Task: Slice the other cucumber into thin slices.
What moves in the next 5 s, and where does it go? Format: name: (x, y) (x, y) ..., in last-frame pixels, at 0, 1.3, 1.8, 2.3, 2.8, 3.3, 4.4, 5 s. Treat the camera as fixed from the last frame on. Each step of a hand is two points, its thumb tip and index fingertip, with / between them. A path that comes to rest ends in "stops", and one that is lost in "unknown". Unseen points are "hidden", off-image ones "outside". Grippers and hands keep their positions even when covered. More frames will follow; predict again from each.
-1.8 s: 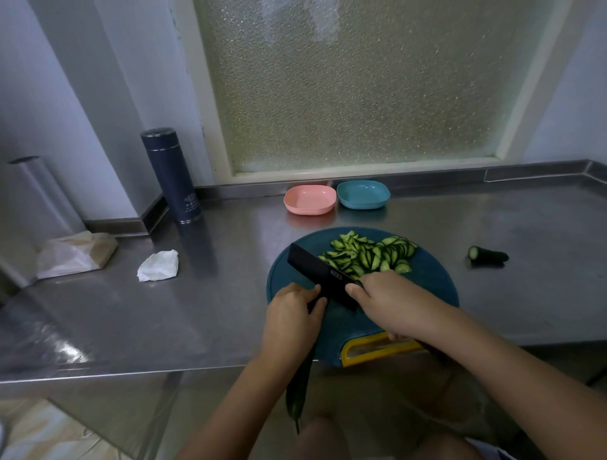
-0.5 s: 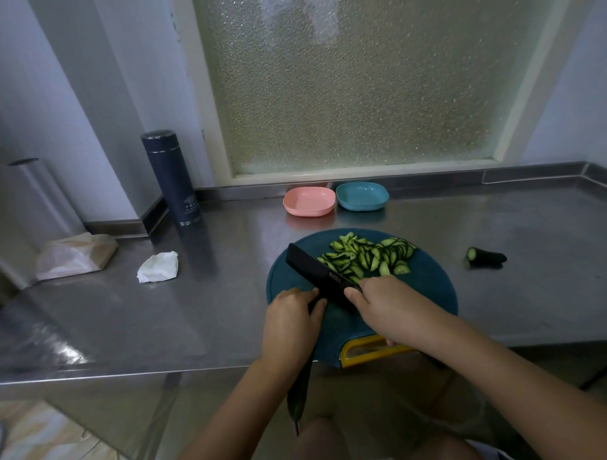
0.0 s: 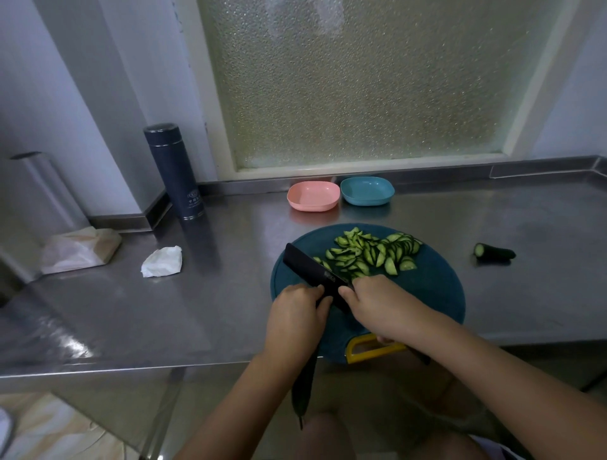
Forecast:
black kitchen knife: (323, 277) (345, 265) (339, 266) (338, 267) stops
long dark green cucumber: (308, 355) (323, 334) stops
left hand: (332, 290)/(327, 277) (341, 277)/(339, 269) (339, 279)/(336, 270) (337, 284)/(335, 266) (337, 280)/(334, 265) (337, 282)/(336, 268) stops
right hand: (340, 282)/(355, 306) (363, 269)/(378, 296) (354, 274)/(368, 296) (354, 274)/(366, 294) (359, 275)/(374, 299) stops

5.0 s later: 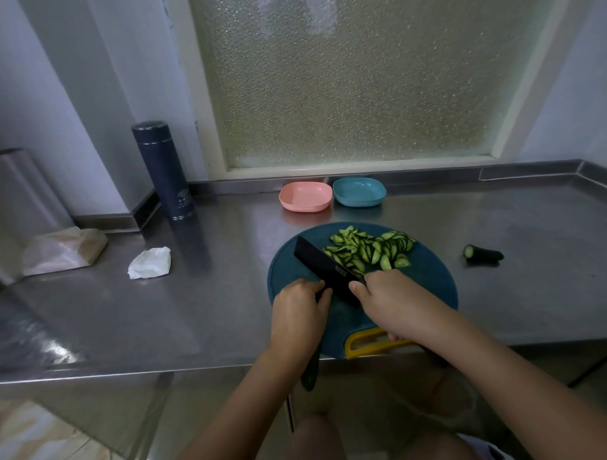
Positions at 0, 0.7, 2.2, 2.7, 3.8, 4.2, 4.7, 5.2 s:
black kitchen knife: (333, 272) (333, 274) (331, 276) (324, 275) (328, 278) (324, 281) stops
left hand: (329, 282)/(326, 273) (329, 288)/(325, 271) (328, 289)/(322, 275) (328, 290)/(323, 278) stops
right hand: (350, 277)/(365, 302) (348, 279)/(361, 303) (348, 280)/(364, 308) (343, 280)/(360, 306) (345, 284)/(360, 310) (340, 287)/(353, 310) (343, 285)/(360, 314) (340, 283)/(356, 311)

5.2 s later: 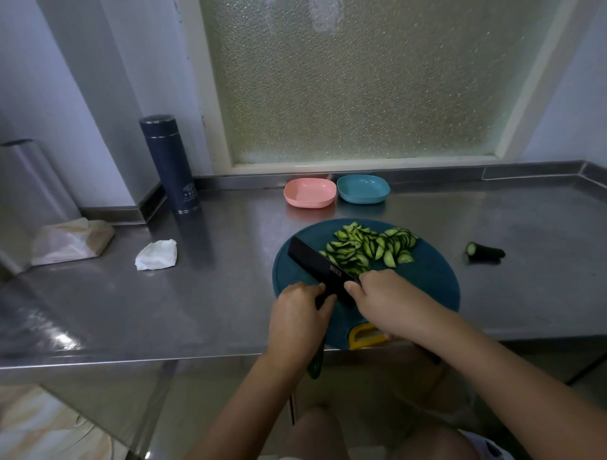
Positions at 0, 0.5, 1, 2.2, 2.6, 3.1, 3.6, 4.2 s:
black kitchen knife: (328, 271) (329, 278) (329, 274) (332, 276) (328, 276) (331, 277) (339, 270) (341, 269)
long dark green cucumber: (319, 334) (317, 336) (317, 336) (317, 337) (317, 336) (316, 331) (322, 314) (322, 314)
right hand: (345, 275)/(361, 303) (346, 282)/(357, 307) (347, 280)/(361, 306) (350, 282)/(363, 307) (344, 284)/(356, 306) (349, 280)/(362, 305) (356, 274)/(369, 299) (358, 275)/(372, 300)

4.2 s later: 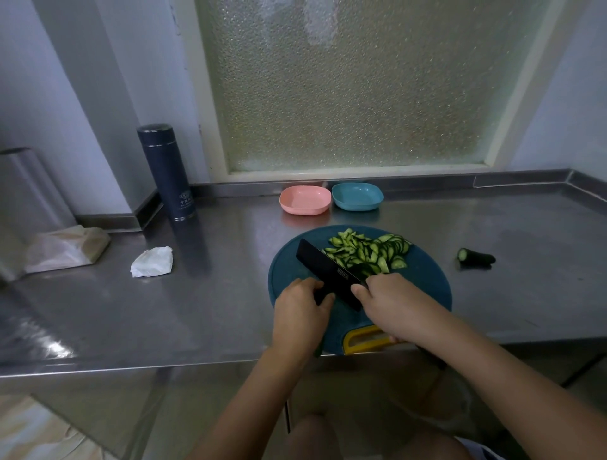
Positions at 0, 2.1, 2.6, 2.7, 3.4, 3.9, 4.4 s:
black kitchen knife: (335, 275) (329, 282) (354, 269) (354, 267) (344, 272) (330, 274) (338, 273)
left hand: (331, 285)/(321, 273) (324, 295)/(324, 276) (325, 292)/(322, 275) (327, 289)/(326, 275) (330, 278)/(324, 266) (331, 284)/(325, 267) (331, 284)/(325, 267)
right hand: (351, 280)/(366, 306) (348, 311)/(346, 314) (371, 269)/(383, 289) (372, 266)/(385, 286) (362, 276)/(375, 301) (345, 278)/(356, 305) (354, 277)/(363, 304)

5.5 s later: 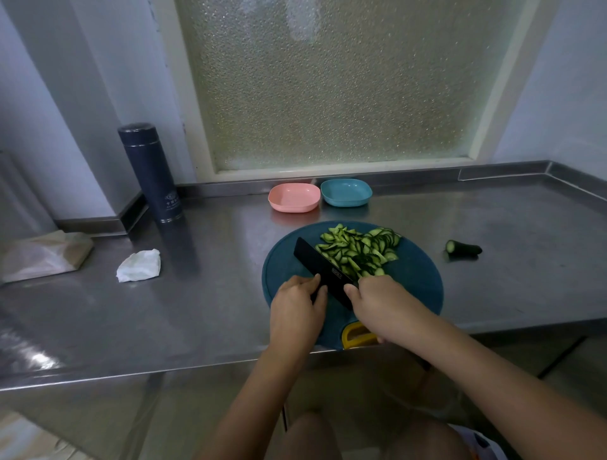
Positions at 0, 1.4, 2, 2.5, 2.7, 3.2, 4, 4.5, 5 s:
left hand: (324, 282)/(319, 267) (325, 286)/(318, 274) (324, 288)/(318, 275) (324, 289)/(319, 277) (324, 289)/(320, 279) (323, 292)/(319, 283) (323, 289)/(315, 283) (323, 293)/(316, 288) (326, 280)/(314, 260)
right hand: (347, 278)/(357, 304) (347, 275)/(358, 303) (337, 280)/(350, 307) (349, 282)/(358, 310) (349, 280)/(360, 308) (339, 282)/(351, 310) (346, 282)/(356, 311) (334, 285)/(346, 312) (344, 278)/(356, 306)

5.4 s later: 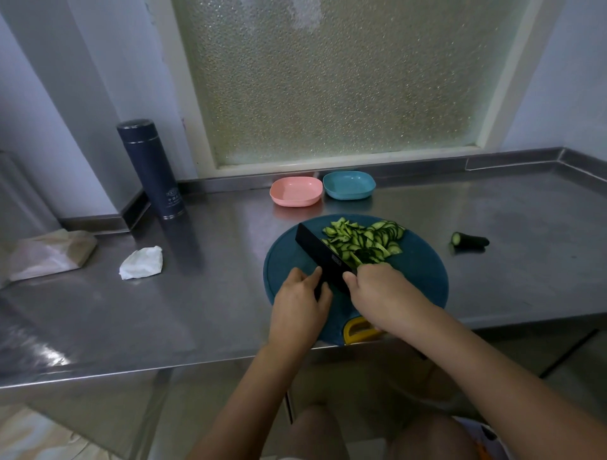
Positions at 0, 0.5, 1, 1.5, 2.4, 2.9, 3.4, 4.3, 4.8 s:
black kitchen knife: (328, 261) (322, 261) (325, 266) (326, 265) (328, 269) (326, 267) (324, 271) (319, 270) (329, 272)
left hand: (326, 278)/(319, 257) (326, 280)/(319, 263) (327, 280)/(319, 263) (327, 289)/(322, 278) (327, 282)/(320, 271) (325, 285)/(320, 283) (325, 283)/(318, 268) stops
right hand: (346, 266)/(355, 291) (339, 267)/(352, 294) (345, 271)/(354, 298) (343, 270)/(352, 296) (347, 271)/(354, 296) (343, 273)/(351, 298) (341, 276)/(356, 306) (337, 274)/(349, 302) (346, 279)/(357, 308)

